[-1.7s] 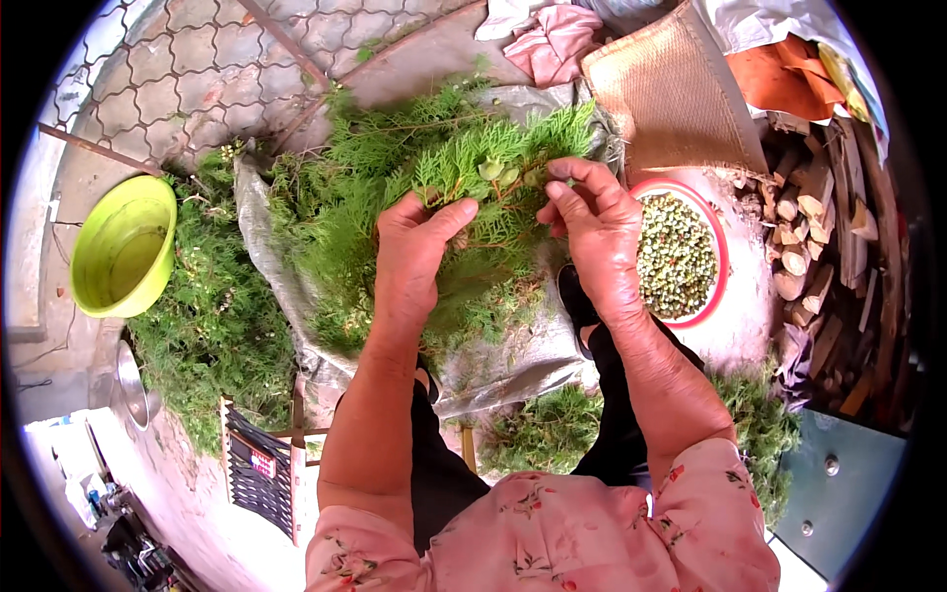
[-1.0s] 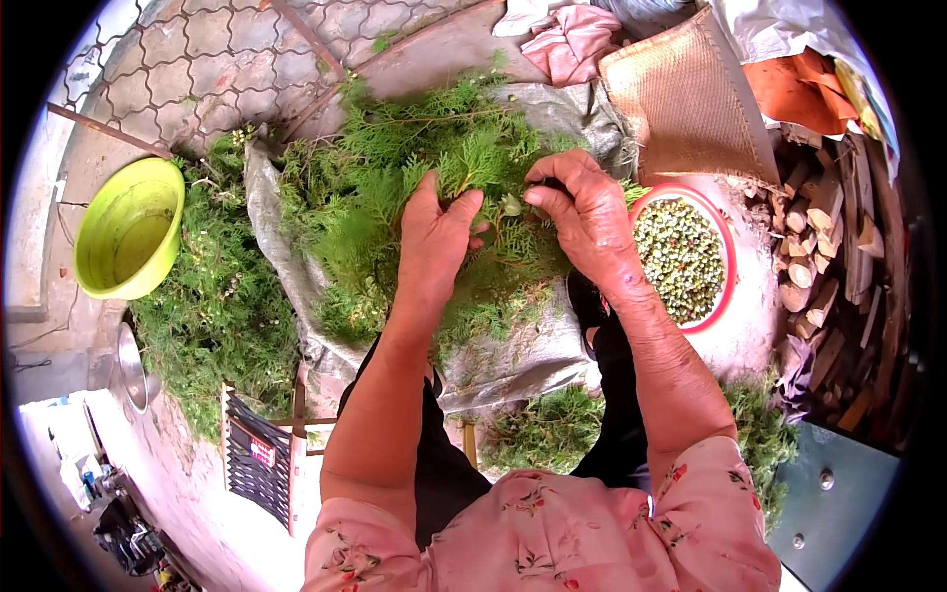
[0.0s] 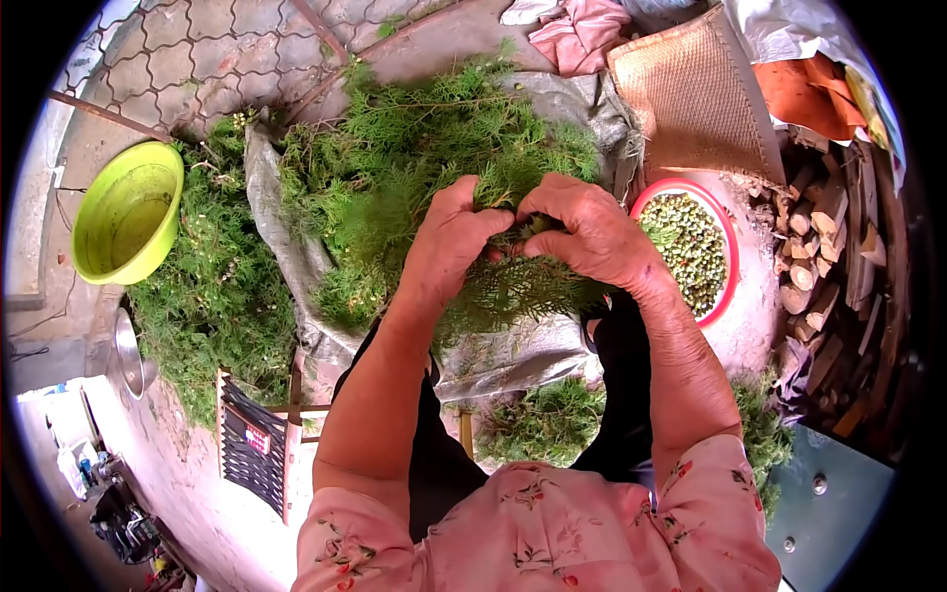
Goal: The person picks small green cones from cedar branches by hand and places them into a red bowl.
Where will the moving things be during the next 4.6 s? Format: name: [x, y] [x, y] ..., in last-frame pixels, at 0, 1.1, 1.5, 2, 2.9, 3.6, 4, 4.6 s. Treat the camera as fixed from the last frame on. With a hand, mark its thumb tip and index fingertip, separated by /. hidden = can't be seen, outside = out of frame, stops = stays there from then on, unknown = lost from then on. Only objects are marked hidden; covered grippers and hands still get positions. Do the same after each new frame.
green cedar branch: [496, 244] [508, 239] [509, 242] [515, 243] [515, 230] [517, 239] [522, 234] [515, 243]
left hand: [513, 211]/[517, 201] [549, 236]/[542, 232] [548, 237]/[540, 240] [543, 233]/[544, 227] [505, 201]/[519, 198] [511, 196]/[507, 171] [538, 222]/[525, 194] [535, 241]/[506, 244]
right hand: [536, 252]/[532, 220] [559, 221]/[541, 194] [552, 219]/[547, 200] [548, 214]/[535, 203] [572, 172]/[560, 166] [548, 204]/[550, 201] [558, 187]/[556, 186] [536, 209]/[539, 217]

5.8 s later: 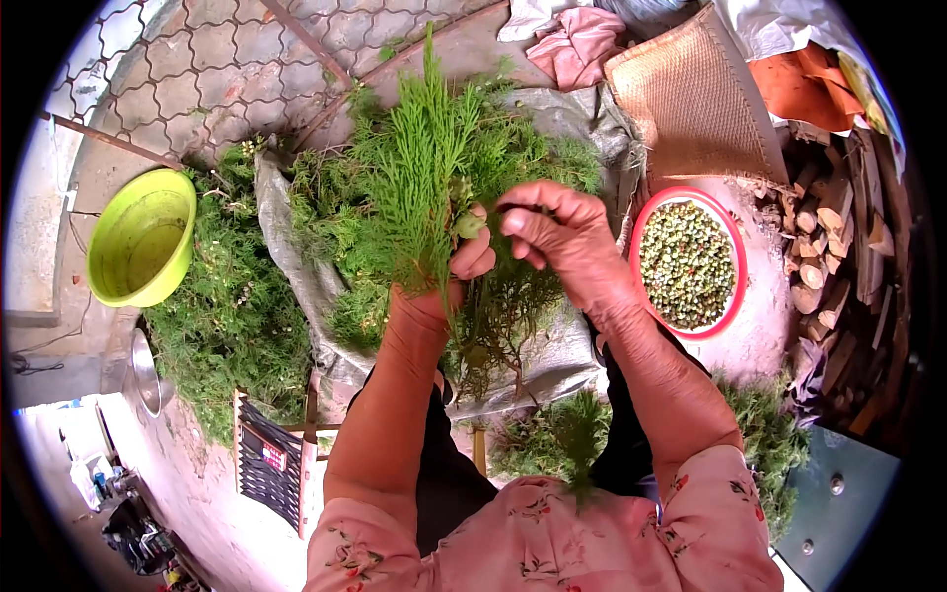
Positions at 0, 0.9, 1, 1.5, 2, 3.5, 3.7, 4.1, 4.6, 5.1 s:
green cedar branch: [444, 222] [440, 232] [440, 230] [431, 234] [449, 233] [463, 235] [468, 234] [462, 234] [441, 239] [452, 233]
handful of small green cones: hidden [512, 250] [517, 248] [522, 254] [535, 242] [525, 248] [529, 249] [525, 244] [545, 248] [554, 226]
left hand: [437, 201]/[461, 202] [446, 217]/[480, 201] [452, 213]/[484, 197] [448, 196]/[483, 188] [465, 211]/[493, 228] [478, 237]/[491, 237] [491, 241]/[497, 239] [474, 214]/[491, 215] [462, 204]/[486, 212] [502, 218]/[494, 221]
right hand: [511, 218]/[505, 206] [472, 255]/[479, 224] [474, 254]/[483, 230] [510, 229]/[500, 227] [494, 242]/[480, 209] [504, 261]/[497, 230] [510, 259]/[493, 225] [496, 253]/[494, 227] [529, 217]/[514, 203] [519, 236]/[531, 216]

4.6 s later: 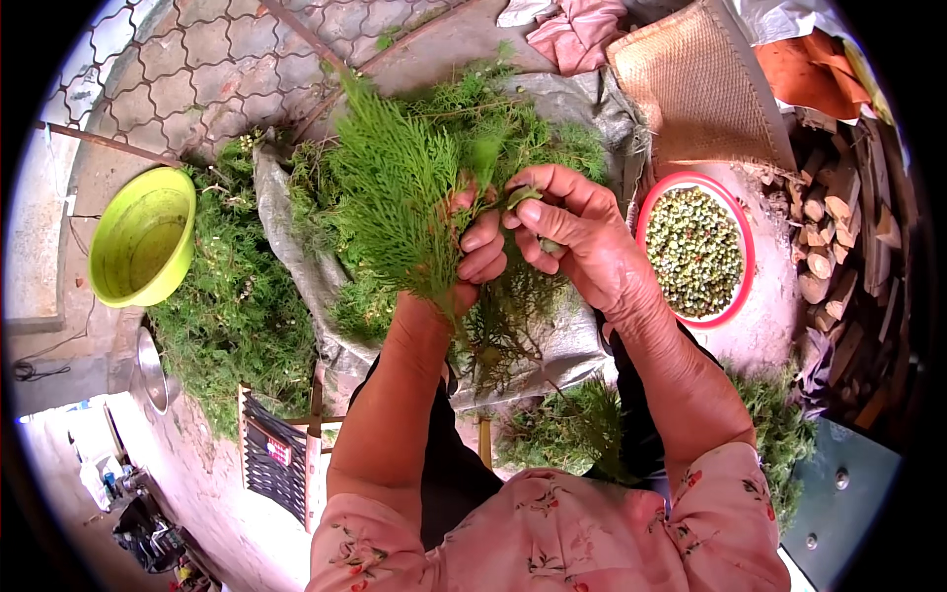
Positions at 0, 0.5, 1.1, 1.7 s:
green cedar branch: [436, 229] [447, 223] [457, 220] [476, 203]
handful of small green cones: [545, 237] [555, 213] [558, 230] hidden
left hand: [457, 192]/[482, 200] [499, 206]/[491, 209] [476, 194]/[474, 201] [449, 192]/[459, 181]
right hand: [526, 204]/[511, 190] [518, 224]/[530, 203] [535, 198]/[527, 193] [513, 225]/[517, 220]

